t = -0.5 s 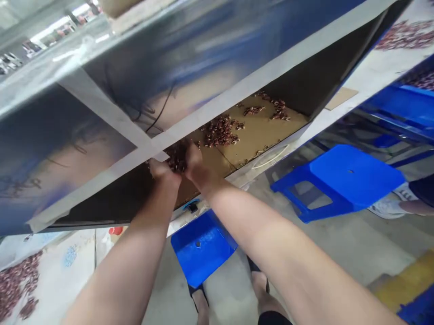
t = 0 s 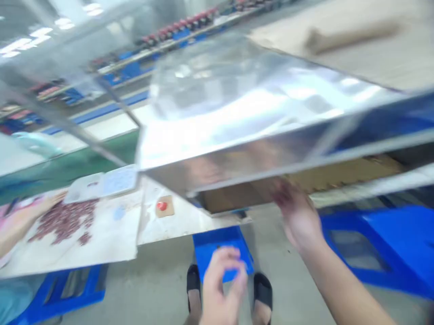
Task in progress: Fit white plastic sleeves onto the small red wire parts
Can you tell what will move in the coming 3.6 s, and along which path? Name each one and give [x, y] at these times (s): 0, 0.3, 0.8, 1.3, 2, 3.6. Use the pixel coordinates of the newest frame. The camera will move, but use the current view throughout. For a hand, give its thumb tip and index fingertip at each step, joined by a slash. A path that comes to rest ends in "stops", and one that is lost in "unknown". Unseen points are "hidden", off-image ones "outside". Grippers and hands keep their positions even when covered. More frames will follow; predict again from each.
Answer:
handful of small red wire parts: hidden hidden [90, 217] [89, 223] [99, 212] [165, 249]
left hand: [245, 268]/[245, 269] [95, 269]/[93, 265] [87, 219]/[80, 215] [67, 235]/[58, 236] [97, 212]/[97, 209] [165, 242]/[169, 243]

